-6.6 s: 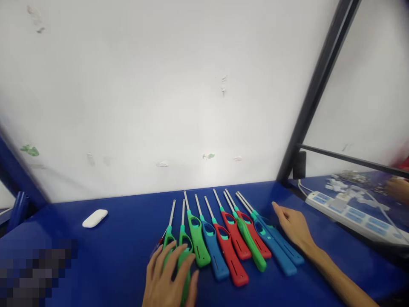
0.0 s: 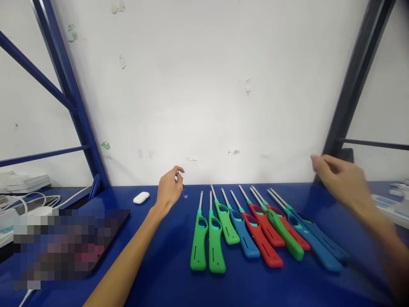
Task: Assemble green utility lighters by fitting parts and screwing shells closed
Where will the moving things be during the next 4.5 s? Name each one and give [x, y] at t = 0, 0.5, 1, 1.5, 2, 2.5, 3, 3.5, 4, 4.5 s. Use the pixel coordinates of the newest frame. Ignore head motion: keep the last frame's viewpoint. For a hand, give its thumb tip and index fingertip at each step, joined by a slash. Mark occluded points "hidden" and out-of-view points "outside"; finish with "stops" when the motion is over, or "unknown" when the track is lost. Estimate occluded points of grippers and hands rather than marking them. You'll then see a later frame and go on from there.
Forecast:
small screwdriver with purple and red handle: [184, 189] [198, 209] [225, 223] [218, 240] [216, 239] [207, 246] [209, 245] [212, 243] [208, 246] [203, 250]
green utility lighter: [199, 239] [199, 239] [199, 239] [199, 245] [199, 245] [199, 249] stops
left hand: [190, 176]/[185, 171] [183, 204]/[181, 200] [188, 214]/[188, 200] [199, 290]/[219, 244] [210, 295]/[214, 262] [210, 292]/[219, 256] [210, 298]/[215, 285] [210, 300]/[216, 277] [210, 301]/[222, 268] [209, 298]/[219, 266]

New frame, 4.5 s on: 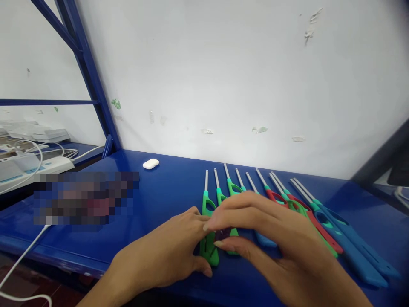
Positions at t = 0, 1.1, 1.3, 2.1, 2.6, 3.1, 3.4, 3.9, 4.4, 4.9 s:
small screwdriver with purple and red handle: [222, 234] [221, 238] [222, 238] [224, 237] [222, 233] [224, 230] [224, 229] [224, 228] [204, 238] [220, 233]
left hand: [214, 274]/[228, 246] [214, 274]/[227, 250] [215, 275]/[223, 257] [214, 274]/[225, 256] [213, 277]/[224, 249] [214, 276]/[224, 249] [216, 271]/[223, 249] [213, 274]/[222, 245] [212, 263]/[223, 241] [213, 263]/[226, 238]
right hand: [226, 233]/[204, 233] [226, 237]/[203, 240] [228, 234]/[205, 241] [228, 236]/[206, 239] [230, 224]/[209, 229] [232, 225]/[205, 223] [225, 235]/[205, 239] [230, 230]/[204, 226] [209, 245]/[180, 231] [217, 237]/[203, 228]

